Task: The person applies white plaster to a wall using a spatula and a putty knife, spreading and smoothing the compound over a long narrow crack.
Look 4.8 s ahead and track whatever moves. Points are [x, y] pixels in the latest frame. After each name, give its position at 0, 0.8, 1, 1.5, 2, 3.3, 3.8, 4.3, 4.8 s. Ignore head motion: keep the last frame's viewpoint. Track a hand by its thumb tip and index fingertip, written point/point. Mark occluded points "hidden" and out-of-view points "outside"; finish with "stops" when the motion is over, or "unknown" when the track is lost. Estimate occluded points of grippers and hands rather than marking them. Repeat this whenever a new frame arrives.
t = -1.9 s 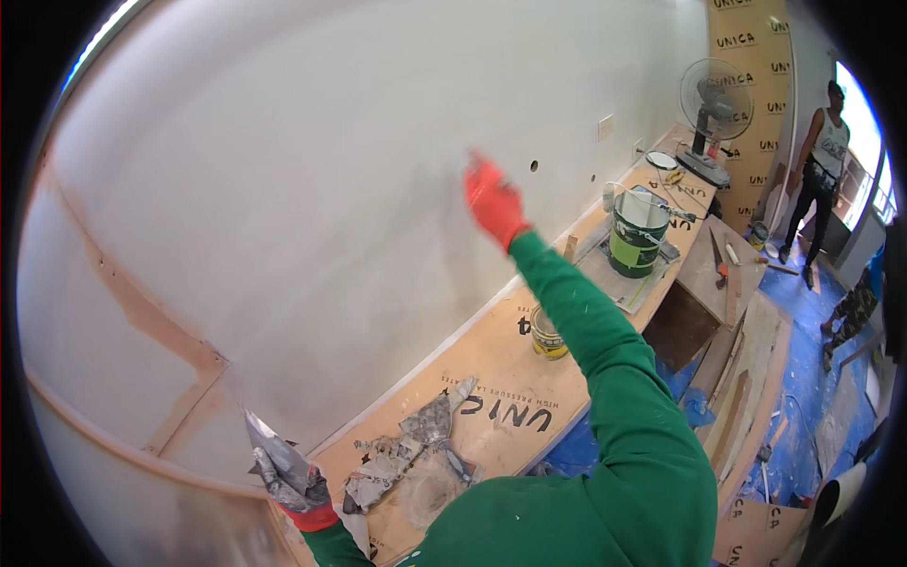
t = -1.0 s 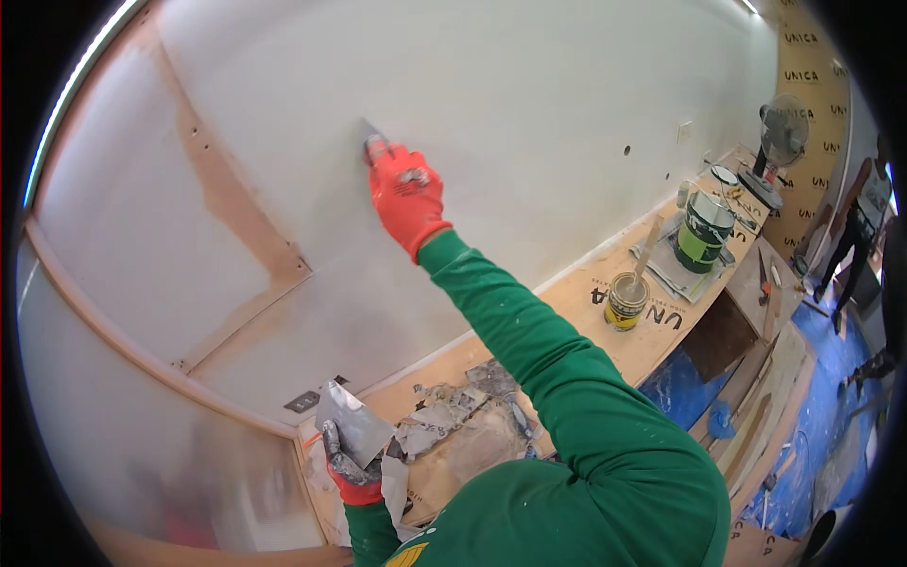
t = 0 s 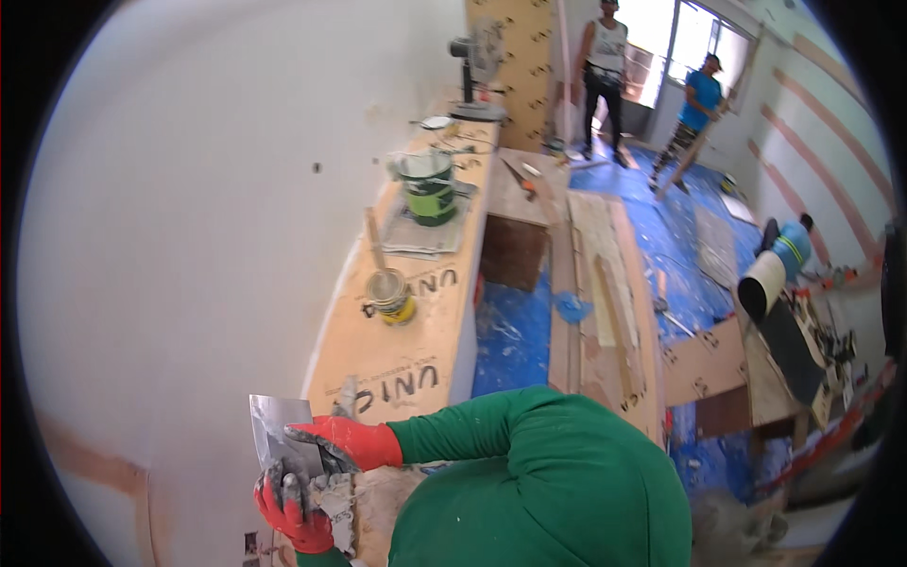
flat metal putty blade: [286, 432] [368, 299] [415, 282] [406, 278] [431, 281] [441, 278] [448, 271] [466, 226] [470, 236]
flat metal putty blade: [266, 442] [327, 355] [302, 356] [352, 405] [371, 397] [387, 322] [387, 314] [381, 329] [382, 308]
wooden stirring stick: [376, 244] [376, 244] [376, 244] [356, 261] [377, 265] [388, 270] [391, 254] [414, 217] [419, 222]
left hand: [297, 512]/[273, 487] [326, 363]/[329, 347] [293, 356]/[296, 350] [332, 411]/[330, 409] [344, 411]/[345, 393] [366, 321]/[369, 306] [364, 319]/[365, 303] [366, 334]/[369, 333] [359, 314]/[377, 309]
right hand: [321, 477]/[282, 435] [396, 319]/[371, 311] [430, 283]/[415, 270] [360, 271]/[362, 265] [383, 279]/[386, 270] [390, 283]/[386, 277] [389, 267]/[394, 266] [414, 203]/[412, 206] [421, 224]/[412, 219]

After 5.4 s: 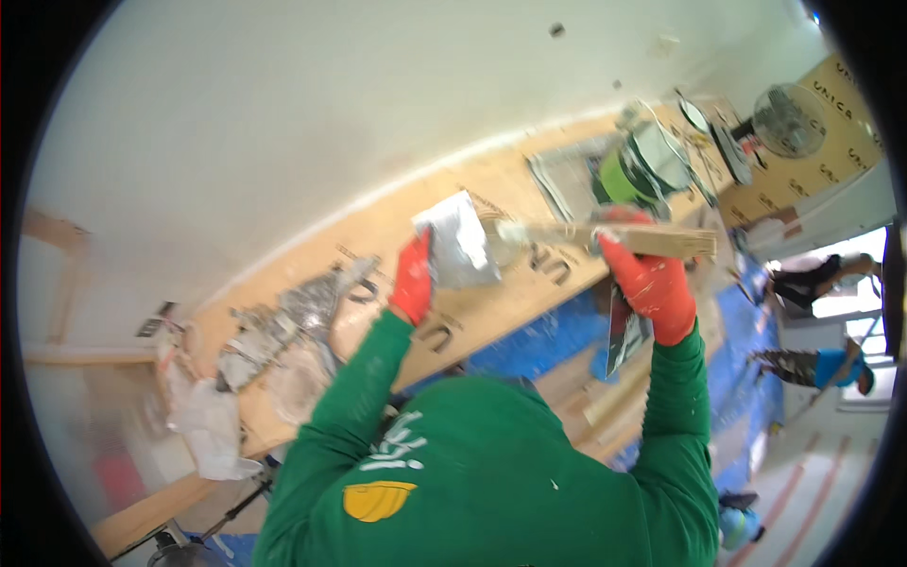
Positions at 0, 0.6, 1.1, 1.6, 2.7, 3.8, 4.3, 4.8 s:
flat metal putty blade: [625, 326] [576, 367] [514, 388] [273, 323] outside outside [74, 209] [369, 38]
flat metal putty blade: [458, 241] [340, 261] [250, 297] [183, 294] [210, 303] [209, 322] [192, 352] [203, 351]
wooden stirring stick: [609, 237] [544, 220] stops
left hand: [428, 235]/[444, 238] [304, 272]/[322, 252] [205, 293]/[224, 271] [182, 333]/[154, 310] [195, 328]/[189, 306] [198, 347]/[187, 322] [186, 377]/[175, 357] [193, 371]/[182, 349]
right hand: [604, 241]/[605, 222] [579, 334]/[565, 330] [539, 389]/[522, 369] [275, 347]/[270, 316] outside [176, 38]/[188, 4] [90, 222]/[74, 203] [396, 73]/[375, 33]

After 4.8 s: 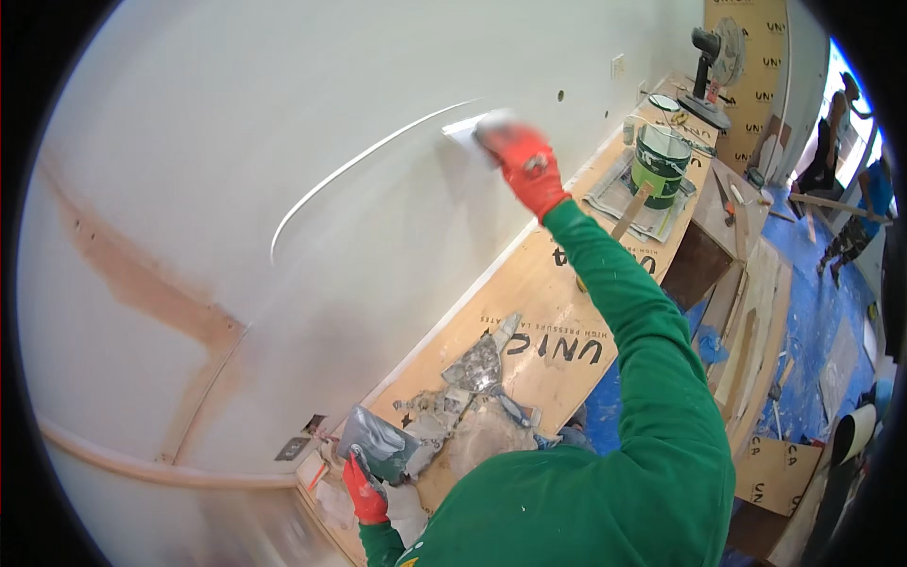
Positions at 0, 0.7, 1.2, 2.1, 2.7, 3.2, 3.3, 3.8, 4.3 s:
flat metal putty blade: [479, 135] [543, 66] [427, 91] [313, 352] [511, 117] [542, 94] [517, 100] [361, 187] [289, 353]
flat metal putty blade: [377, 445] [382, 417] [391, 417] [371, 470] [389, 416] [390, 417] [395, 423] [394, 447] [361, 471]
left hand: [368, 468]/[354, 448] [368, 448]/[354, 421] [378, 445]/[366, 418] [366, 495]/[349, 479] [377, 449]/[360, 419] [379, 441]/[363, 417] [381, 442]/[368, 419] [384, 470]/[371, 448] [365, 490]/[340, 473]
right hand: [504, 155]/[485, 130] [544, 86]/[550, 75] [434, 124]/[435, 103] [343, 353]/[312, 339] [518, 138]/[521, 112] [542, 113]/[541, 100] [521, 123]/[520, 107] [376, 222]/[372, 180] [312, 368]/[283, 346]

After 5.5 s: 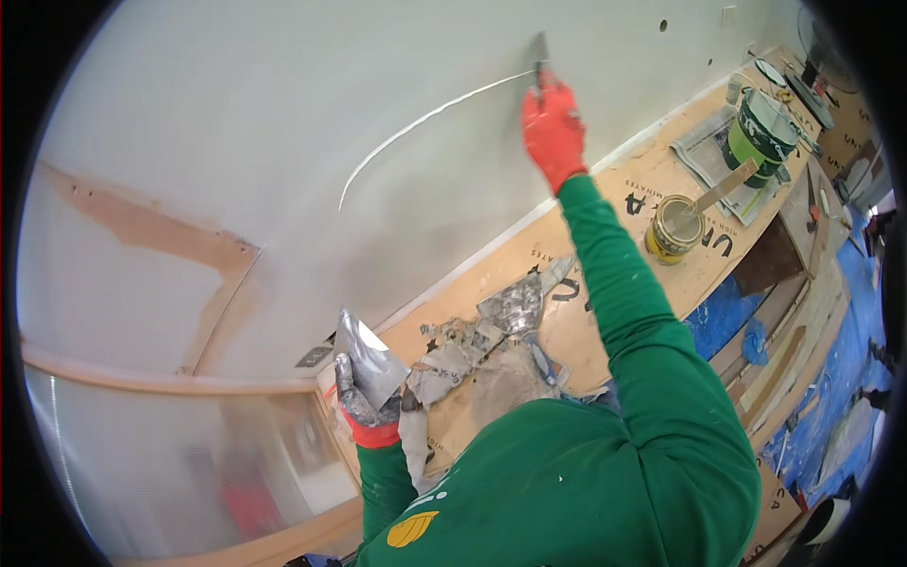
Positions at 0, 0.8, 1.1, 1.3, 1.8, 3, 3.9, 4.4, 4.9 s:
flat metal putty blade: [539, 60] [298, 419] [395, 344] [403, 342] [476, 29] [238, 283] [556, 10] [321, 144] [252, 275]
flat metal putty blade: [370, 359] [335, 423] [286, 402] [365, 378] [399, 348] [358, 385] [324, 365] [335, 383] [335, 395]
left hand: [339, 366]/[349, 352] [345, 416]/[319, 402] [317, 419]/[281, 418] [375, 396]/[361, 372] [392, 377]/[386, 353] [354, 413]/[337, 398] [350, 388]/[297, 361] [307, 389]/[320, 366] [342, 410]/[318, 389]
right hand: [531, 96]/[545, 70] [336, 410]/[293, 421] [410, 366]/[394, 351] [419, 324]/[404, 332] [469, 71]/[490, 42] [274, 305]/[252, 276] [551, 45]/[566, 24] [326, 197]/[339, 138] [283, 308]/[257, 271]

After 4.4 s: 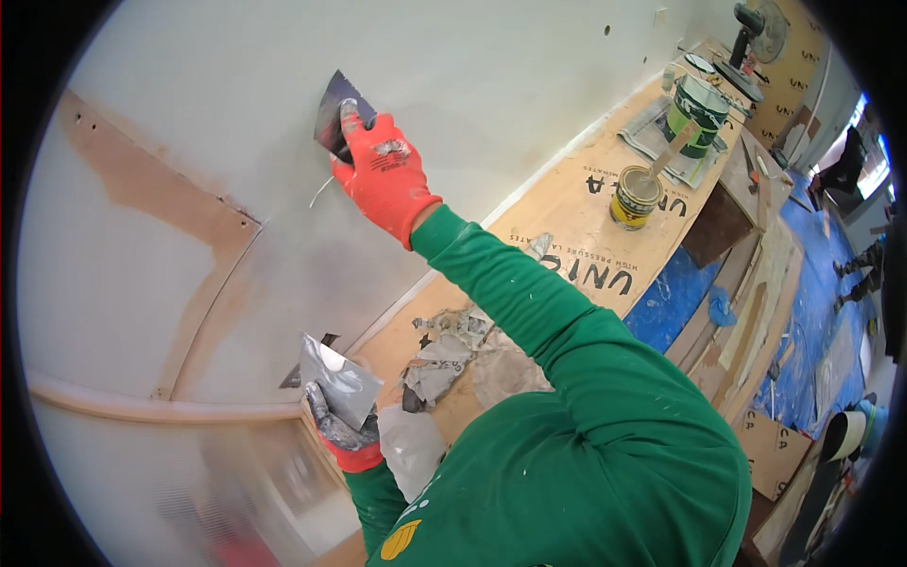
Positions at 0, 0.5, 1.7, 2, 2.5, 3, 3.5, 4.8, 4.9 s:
flat metal putty blade: [342, 113] [253, 249] [327, 177] [270, 276] [421, 293] [412, 75] [461, 37] [553, 27] [547, 22]
flat metal putty blade: [339, 380] [337, 396] [324, 395] [302, 410] [378, 348] [388, 347] [392, 348] [299, 359] [307, 355]
left hand: [308, 388]/[320, 363] [349, 410]/[316, 394] [350, 409]/[302, 396] [319, 421]/[274, 431] [369, 382]/[364, 356] [393, 375]/[385, 350] [386, 379]/[380, 354] [300, 374]/[271, 356] [293, 371]/[278, 349]
right hand: [341, 165]/[359, 110] [287, 287]/[260, 245] [329, 225]/[328, 173] [299, 311]/[280, 273] [443, 279]/[428, 273] [410, 113]/[419, 81] [457, 71]/[466, 51] [548, 50]/[554, 36] [545, 41]/[551, 26]

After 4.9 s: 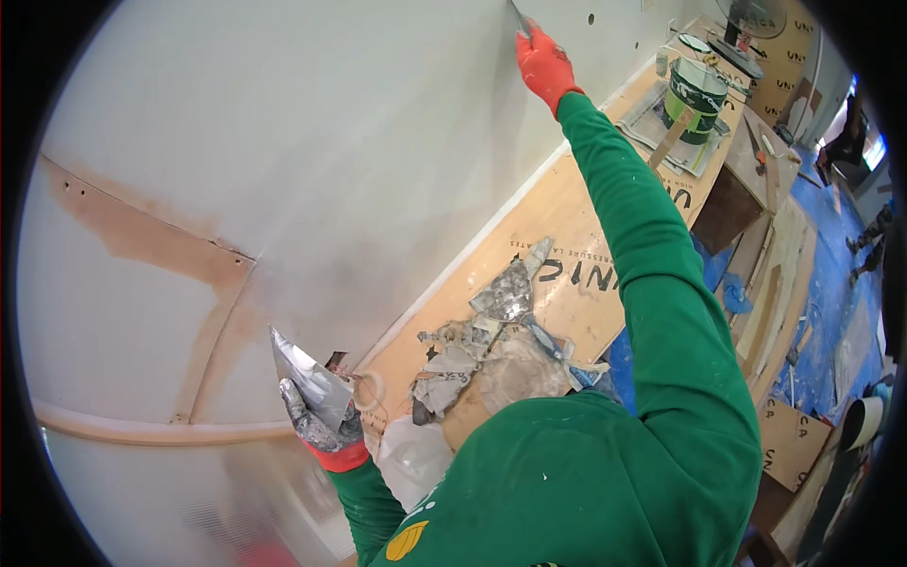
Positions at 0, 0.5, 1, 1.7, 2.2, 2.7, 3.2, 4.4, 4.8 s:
flat metal putty blade: [520, 18] [344, 124] [243, 258] [474, 94] [361, 154] [283, 391] [512, 21] [473, 313] [477, 244]
flat metal putty blade: [312, 378] [339, 397] [334, 410] [283, 409] [325, 403] [320, 421] [310, 393] [413, 356] [347, 358]
left hand: [298, 396]/[284, 374] [309, 406]/[319, 379] [307, 421]/[311, 396] [279, 427]/[274, 406] [300, 421]/[305, 400] [308, 429]/[305, 410] [329, 416]/[285, 398] [415, 399]/[406, 377] [325, 378]/[349, 352]
right hand: [521, 39]/[525, 22] [349, 176]/[351, 127] [270, 298]/[251, 253] [479, 129]/[474, 102] [378, 202]/[368, 161] [339, 389]/[291, 390] [513, 52]/[509, 28] [492, 341]/[476, 299] [510, 235]/[481, 224]

